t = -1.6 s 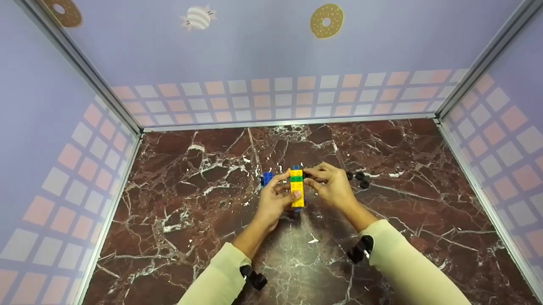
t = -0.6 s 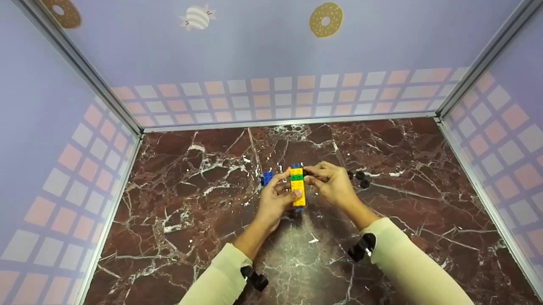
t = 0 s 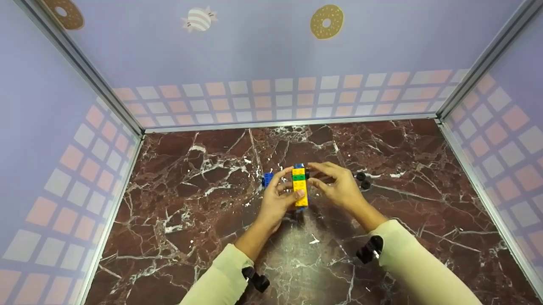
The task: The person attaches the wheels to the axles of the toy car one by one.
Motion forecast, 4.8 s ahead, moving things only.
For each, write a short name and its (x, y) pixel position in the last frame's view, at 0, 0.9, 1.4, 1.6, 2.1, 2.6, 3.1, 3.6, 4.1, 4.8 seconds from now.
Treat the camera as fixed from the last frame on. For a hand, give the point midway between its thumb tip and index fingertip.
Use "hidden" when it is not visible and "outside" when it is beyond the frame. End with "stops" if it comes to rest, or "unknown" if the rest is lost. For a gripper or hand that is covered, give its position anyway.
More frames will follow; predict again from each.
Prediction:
small black wheel: (366, 186) (366, 186) (366, 186) (366, 185) (367, 187) (367, 187) (358, 182) (346, 181) (334, 184) (324, 192)
right hand: (306, 170) (342, 173) (358, 177) (359, 179) (360, 184) (362, 183) (352, 178) (341, 178) (329, 181) (318, 189)

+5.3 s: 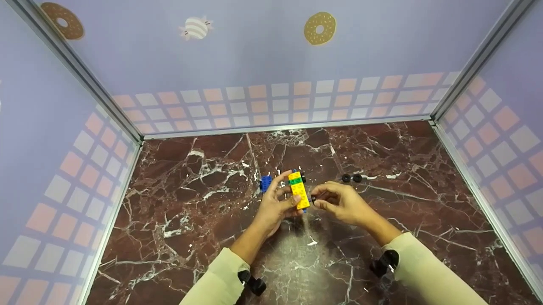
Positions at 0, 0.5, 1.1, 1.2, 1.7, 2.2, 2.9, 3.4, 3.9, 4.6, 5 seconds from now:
right hand: (310, 197) (309, 197) (307, 197) (306, 198) (306, 199) (306, 200) (304, 200) (306, 199) (305, 197) (307, 173) (302, 171)

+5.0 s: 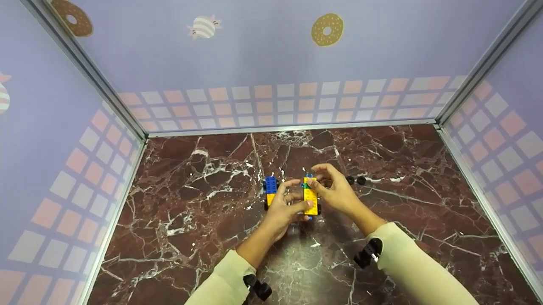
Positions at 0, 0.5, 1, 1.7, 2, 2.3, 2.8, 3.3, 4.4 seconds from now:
small black wheel: hidden hidden hidden (322, 200) (313, 206) (306, 211) (293, 210) (296, 207) hidden
small black wheel: (320, 208) (317, 209) (311, 208) (298, 199) (293, 195) (293, 192) (294, 187) (296, 182) hidden
left hand: (302, 188) (303, 190) (299, 186) (290, 180) (287, 177) (288, 176) (292, 177) (300, 179) (304, 191)
right hand: (307, 173) (311, 173) (317, 173) (317, 183) (311, 191) (307, 198) (303, 206) (304, 202) (306, 203)

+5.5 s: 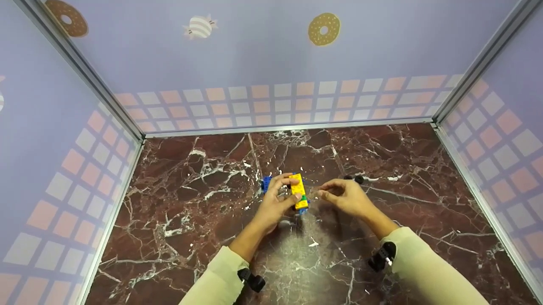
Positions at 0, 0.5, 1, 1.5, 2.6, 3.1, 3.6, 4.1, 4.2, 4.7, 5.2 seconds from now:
small black wheel: (359, 180) (359, 181) (359, 182) (359, 183) (362, 189) (353, 183) (328, 181) (314, 184) stops
left hand: (297, 187) (297, 190) (298, 192) (298, 194) (298, 196) (300, 196) (302, 199) stops
right hand: (317, 189) (333, 186) (347, 183) (351, 179) (355, 186) (347, 180) (324, 180) (312, 183) stops

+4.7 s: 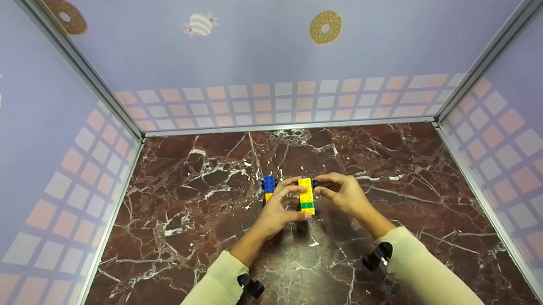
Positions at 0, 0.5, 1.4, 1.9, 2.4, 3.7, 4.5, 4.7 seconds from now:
right hand: (312, 182) (310, 183) (310, 184) (309, 184) (310, 184) (343, 180) (343, 183) (343, 185)

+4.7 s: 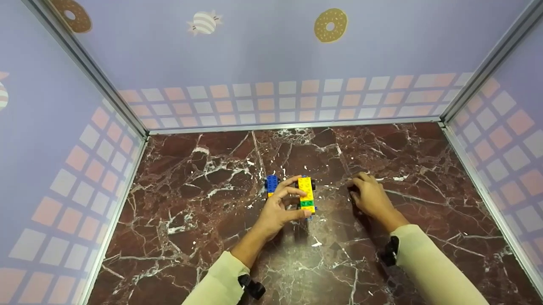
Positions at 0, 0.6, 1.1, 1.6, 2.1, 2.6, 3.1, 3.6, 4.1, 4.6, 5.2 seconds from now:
small black wheel: (352, 187) (353, 187) (341, 186) (331, 187) (325, 193) (320, 197) (318, 199) stops
right hand: (347, 186) (348, 185) (336, 184) (326, 186) (320, 192) (316, 197) (315, 197) stops

